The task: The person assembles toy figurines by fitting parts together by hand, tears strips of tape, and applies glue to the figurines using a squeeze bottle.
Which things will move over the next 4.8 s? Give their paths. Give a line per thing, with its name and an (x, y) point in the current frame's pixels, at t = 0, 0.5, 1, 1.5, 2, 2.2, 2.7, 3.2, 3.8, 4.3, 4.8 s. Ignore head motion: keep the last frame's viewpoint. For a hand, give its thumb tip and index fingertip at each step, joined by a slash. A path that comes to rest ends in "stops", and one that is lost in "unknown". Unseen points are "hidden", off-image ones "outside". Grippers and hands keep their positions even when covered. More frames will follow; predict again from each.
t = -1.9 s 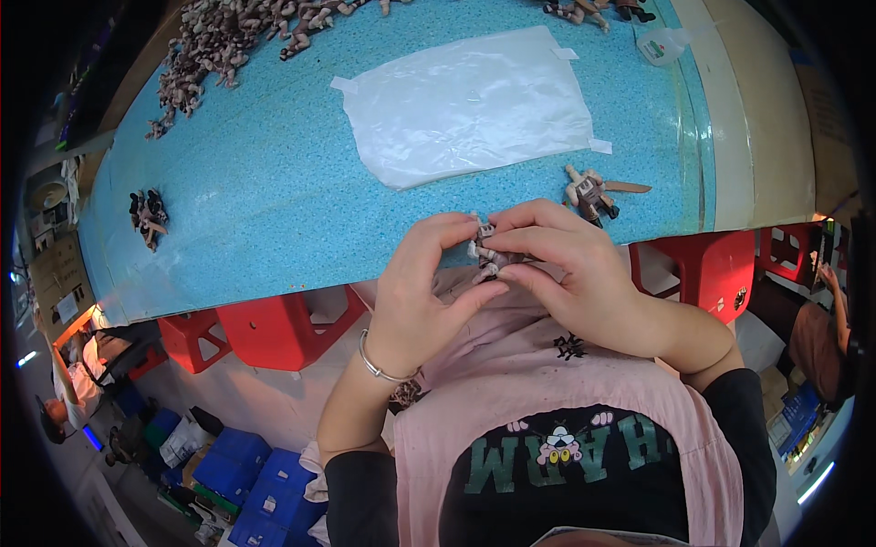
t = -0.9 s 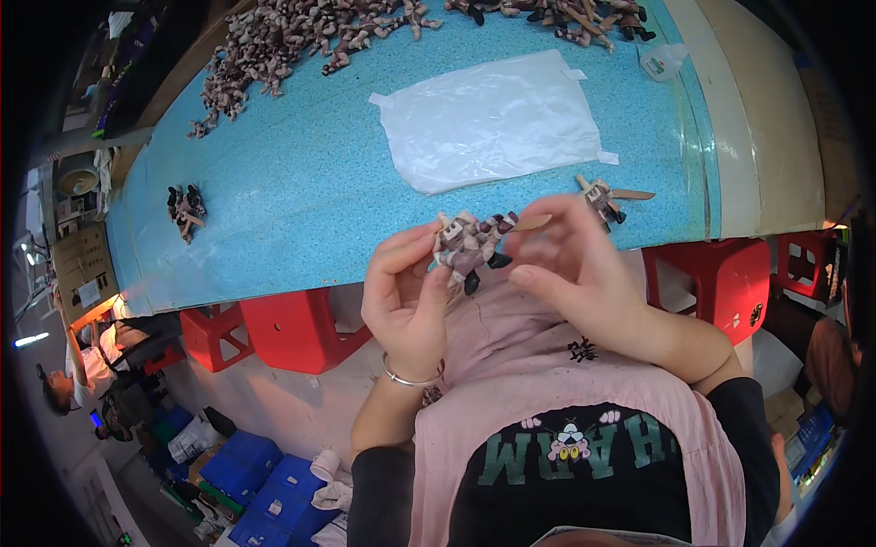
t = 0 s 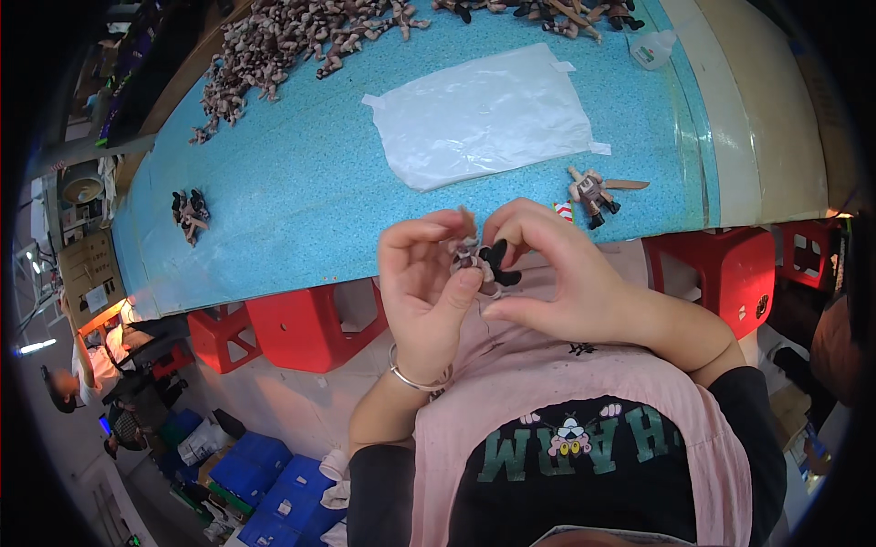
brown toy figurine with sword: (482, 260) (480, 268) (483, 277) (471, 256) (336, 242) (310, 252) (260, 247) (210, 253) (164, 253) (186, 208) hidden
small pale toy figure part: hidden hidden hidden hidden hidden hidden outside (571, 34) (452, 230) (457, 240) (446, 282)
left hand: (483, 274)/(451, 232) (475, 316)/(480, 250) (488, 320)/(484, 253) (478, 298)/(473, 241) (344, 264)/(334, 237) (322, 264)/(314, 240) (270, 247)/(261, 238) (217, 241)/(208, 244) (159, 239)/(162, 243) (188, 199)/(176, 203) (242, 207)/(216, 187)
right hand: (496, 291)/(498, 259) (504, 294)/(467, 229) (501, 291)/(472, 246) (488, 271)/(449, 227) (348, 48)/(346, 44) (371, 38)/(371, 35) outside (570, 30)/(564, 36) (456, 235)/(439, 221) (459, 243)/(447, 237) (458, 274)/(438, 252)

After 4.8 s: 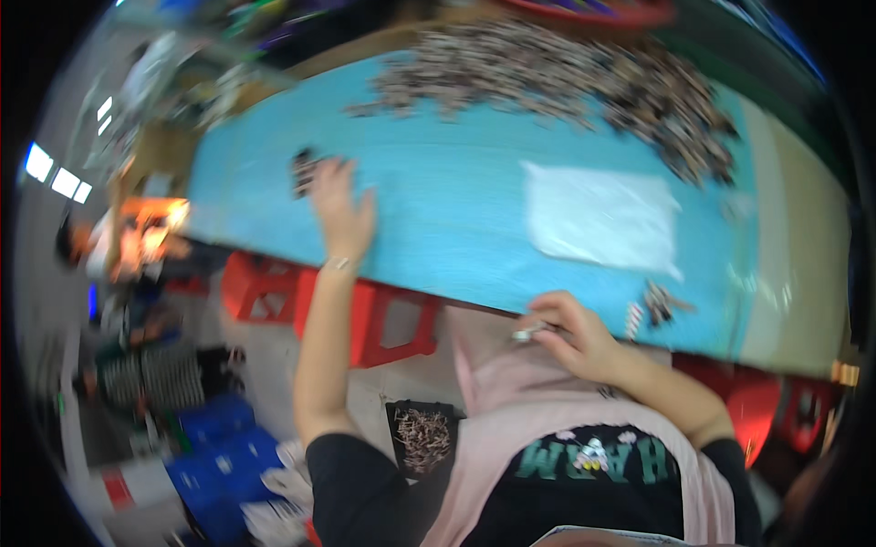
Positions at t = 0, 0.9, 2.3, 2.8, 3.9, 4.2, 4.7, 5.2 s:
brown toy figurine with sword: (658, 304) (659, 306) (610, 313) (601, 302) (598, 306) (598, 314) (598, 306) (571, 304)
small pale toy figure part: (531, 332) (622, 208) (592, 315) (586, 306) (585, 316) (581, 327) (586, 320) (573, 314)
left hand: (371, 192)/(358, 162) (644, 335)/(659, 287) (580, 324)/(584, 296) (572, 306)/(574, 287) (591, 319)/(581, 282) (581, 352)/(594, 307) (600, 343)/(601, 304) (581, 330)/(581, 294)
right hand: (542, 330)/(534, 307) (625, 212)/(620, 200) (604, 331)/(600, 310) (601, 326)/(605, 294) (589, 337)/(601, 309) (596, 338)/(605, 286) (594, 330)/(593, 294) (583, 326)/(577, 286)

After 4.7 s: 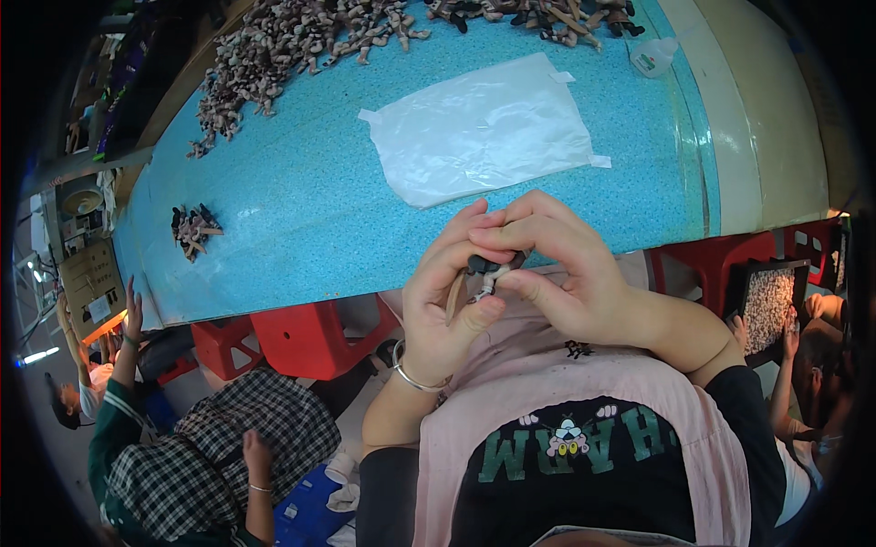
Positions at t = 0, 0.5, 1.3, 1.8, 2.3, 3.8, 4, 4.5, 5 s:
brown toy figurine with sword: (489, 268) (467, 266) hidden hidden hidden hidden hidden hidden hidden
headless brown figurine with sword: hidden hidden hidden outside (529, 237) (507, 227) stops
headless brown figurine with sword: hidden hidden hidden hidden (538, 20) (568, 211) stops
headless brown figurine with sword: hidden hidden hidden hidden hidden (437, 18) (418, 33) (445, 51) (428, 231)
headless brown figurine with sword: hidden hidden hidden hidden hidden hidden (481, 25) (475, 21) (559, 43)
left hand: (512, 310)/(505, 250) (490, 293)/(476, 245) (234, 225)/(205, 204) outside (511, 251)/(535, 195) (436, 31)/(423, 8) (413, 49)/(407, 23) (428, 61)/(440, 32) (414, 263)/(417, 208)
right hand: (507, 287)/(483, 247) (495, 283)/(462, 242) (539, 222)/(520, 217) (728, 124)/(712, 106) (542, 42)/(530, 5) (500, 39)/(487, 1) (494, 30)/outside (490, 19)/(463, 7) (559, 67)/(539, 25)

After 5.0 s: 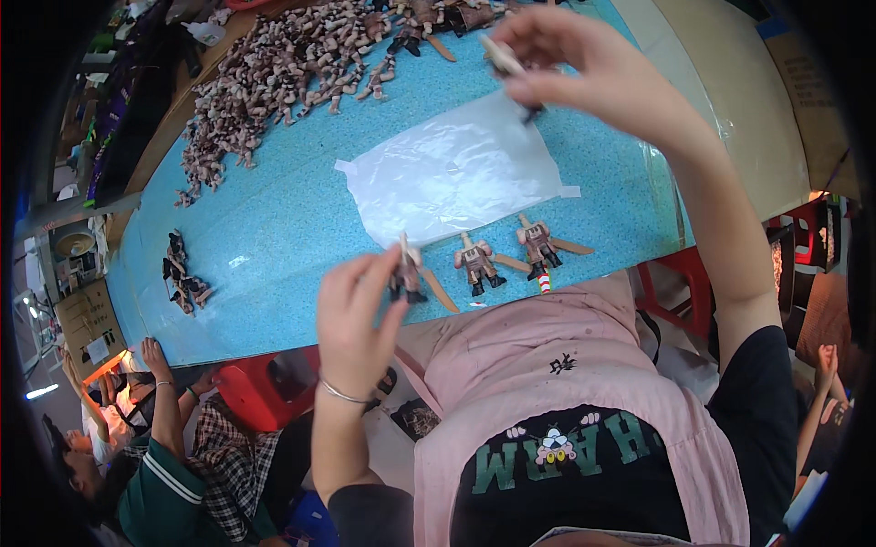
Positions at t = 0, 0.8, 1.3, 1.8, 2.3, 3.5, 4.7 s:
headless brown figurine with sword: (407, 271) (450, 274) (502, 284) stops
headless brown figurine with sword: (517, 75) (574, 222) stops
headless brown figurine with sword: hidden hidden outside (394, 19) (440, 319) (392, 278) (444, 293)
translucent glue squeeze bottle: (620, 72) (620, 72) (620, 72) (620, 72) (620, 72) (610, 166) (624, 221)
left hand: (397, 299)/(394, 250) (445, 308)/(429, 255) (405, 293)/(397, 263) (402, 262)/(378, 222) (455, 340)/(421, 288) (417, 306)/(377, 254) (472, 307)/(431, 254)
right hand: (518, 101)/(496, 60) (591, 204)/(583, 165) (437, 13)/outside (400, 5)/outside (534, 227)/(514, 200) (626, 161)/(586, 142) (612, 218)/(608, 202)

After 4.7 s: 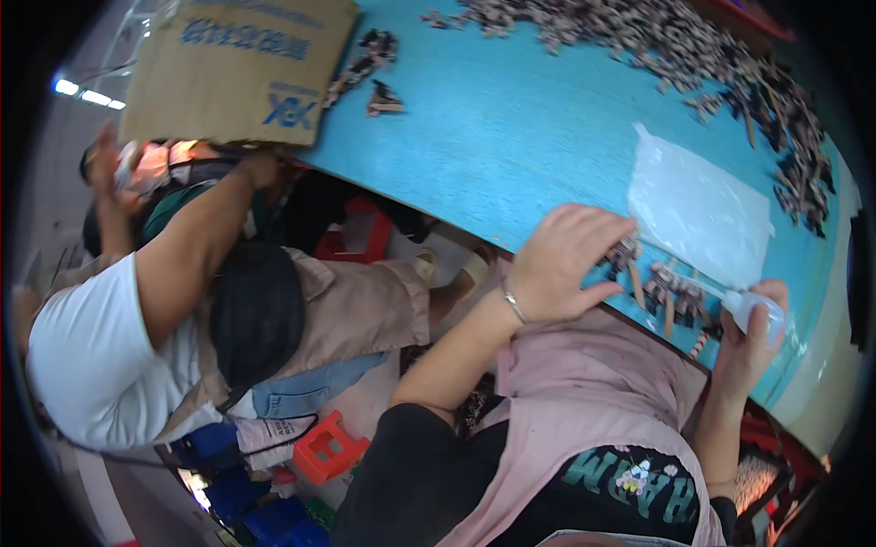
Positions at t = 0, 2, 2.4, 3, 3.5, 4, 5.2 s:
translucent glue squeeze bottle: (756, 315) (705, 320) (747, 340) (738, 351) (737, 351) (771, 374) (776, 380)
right hand: (756, 303)/(753, 294) (671, 307)/(689, 290) (720, 331)/(734, 319) (710, 342)/(727, 331) (710, 345)/(726, 331) (749, 364)/(763, 357) (753, 374)/(763, 362)

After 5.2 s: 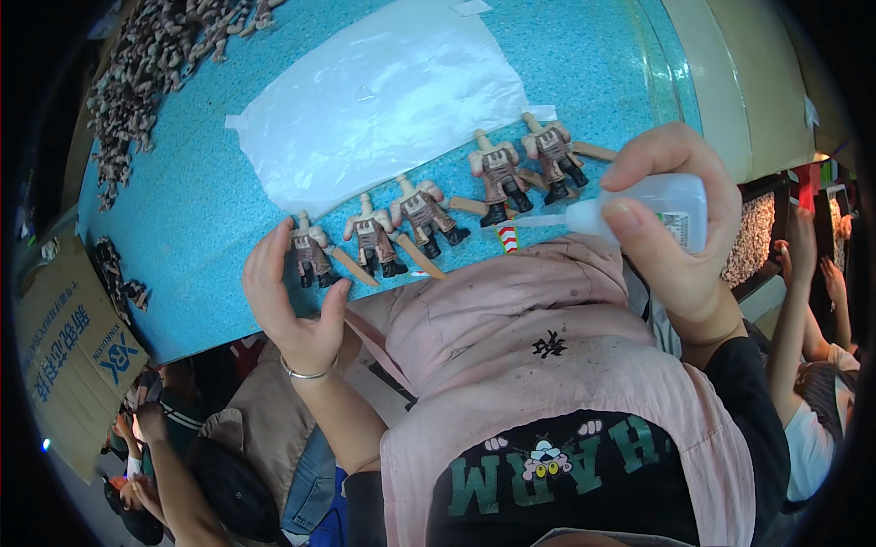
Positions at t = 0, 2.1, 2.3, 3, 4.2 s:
translucent glue squeeze bottle: (653, 215) (725, 194) (725, 194) (722, 204) (626, 212)
right hand: (604, 225)/(615, 184) (695, 178)/(696, 164) (692, 180)/(693, 166) (706, 193)/(693, 167) (574, 222)/(587, 185)

